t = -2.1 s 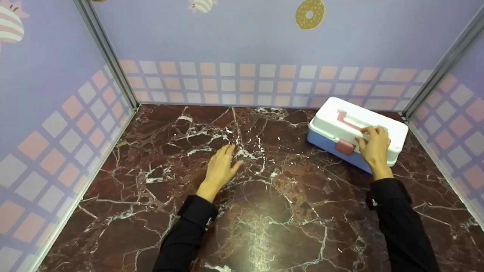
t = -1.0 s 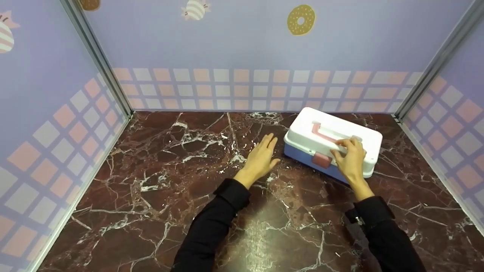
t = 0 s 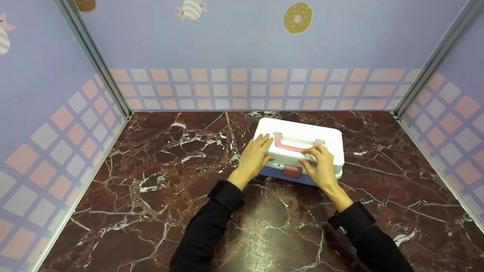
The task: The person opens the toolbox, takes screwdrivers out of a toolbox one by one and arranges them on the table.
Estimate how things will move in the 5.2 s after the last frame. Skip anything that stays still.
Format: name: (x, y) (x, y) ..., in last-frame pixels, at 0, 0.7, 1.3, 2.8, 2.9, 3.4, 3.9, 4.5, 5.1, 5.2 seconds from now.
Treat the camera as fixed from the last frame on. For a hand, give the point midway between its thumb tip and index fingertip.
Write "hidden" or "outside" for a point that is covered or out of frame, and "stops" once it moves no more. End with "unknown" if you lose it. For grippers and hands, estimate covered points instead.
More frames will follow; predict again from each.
white and blue toolbox with pink handle: (298, 149) (280, 157) (280, 162) (276, 169) stops
left hand: (270, 145) (262, 165) (254, 153) (249, 163) (252, 166) (259, 172) (280, 170) (296, 188) stops
right hand: (297, 153) (290, 162) (309, 155) (301, 146) (301, 145) (300, 143) (302, 144) (303, 161) stops

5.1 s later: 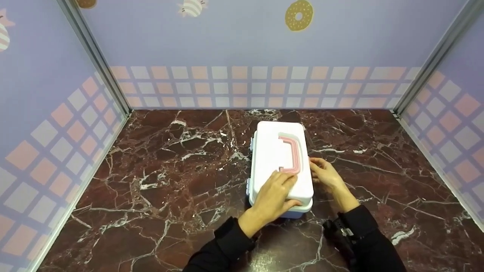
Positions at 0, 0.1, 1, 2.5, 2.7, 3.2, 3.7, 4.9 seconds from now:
white and blue toolbox with pink handle: (281, 168) (280, 168) (280, 167) (274, 161) (272, 160) (271, 159) (267, 162) (252, 169)
left hand: (297, 187) (297, 187) (296, 183) (291, 169) (285, 169) (274, 165) (229, 158) (186, 190)
right hand: (303, 158) (303, 159) (314, 160) (288, 148) (290, 146) (303, 159) (301, 165) (302, 167)

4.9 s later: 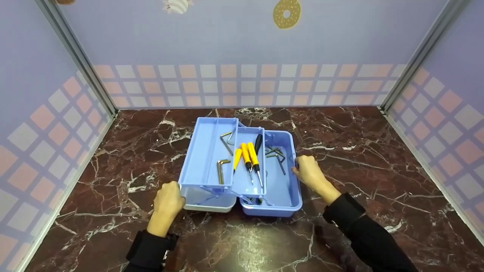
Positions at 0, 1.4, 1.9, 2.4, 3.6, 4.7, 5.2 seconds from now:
yellow-handled screwdriver: (255, 162) (255, 162) (255, 162) (255, 162) (254, 165) (275, 141) (317, 143)
left hand: (176, 192) (183, 160) (184, 165) stops
right hand: (292, 165) (292, 165) (289, 162) (263, 153) (248, 149) (269, 131) (311, 134)

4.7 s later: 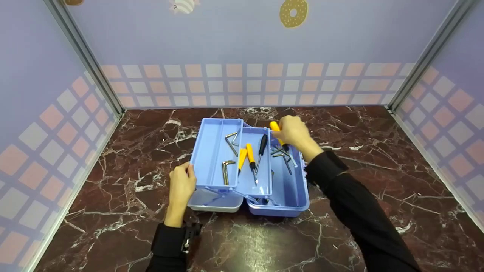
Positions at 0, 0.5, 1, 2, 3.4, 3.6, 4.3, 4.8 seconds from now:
yellow-handled screwdriver: (282, 141) (325, 143) (361, 161) (393, 182) stops
right hand: (275, 131) (318, 134) (352, 149) (390, 171) (388, 156) (369, 146) (284, 140) (254, 145)

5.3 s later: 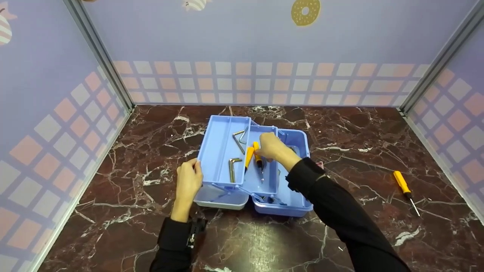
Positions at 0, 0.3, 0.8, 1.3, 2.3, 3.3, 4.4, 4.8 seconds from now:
yellow-handled screwdriver: (259, 159) (258, 159) (259, 158) (261, 150) (324, 133) (391, 171) (394, 185) (395, 187)
right hand: (257, 149) (257, 148) (256, 148) (257, 145) (320, 128) (385, 167) (391, 179) (393, 164)

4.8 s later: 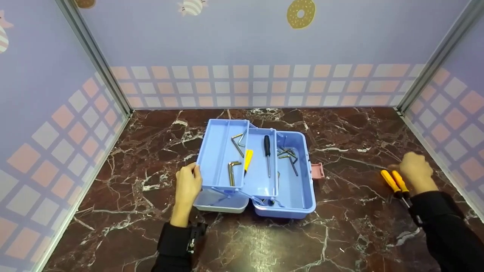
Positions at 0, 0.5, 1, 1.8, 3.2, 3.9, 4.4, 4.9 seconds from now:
black-handled screwdriver: (268, 153) (268, 153) (268, 153) (268, 159) (267, 150) (305, 134) (350, 150) (374, 166)
right hand: (392, 164) (355, 136) (290, 132) (261, 142) (263, 143) (300, 132) (346, 148) (370, 164)

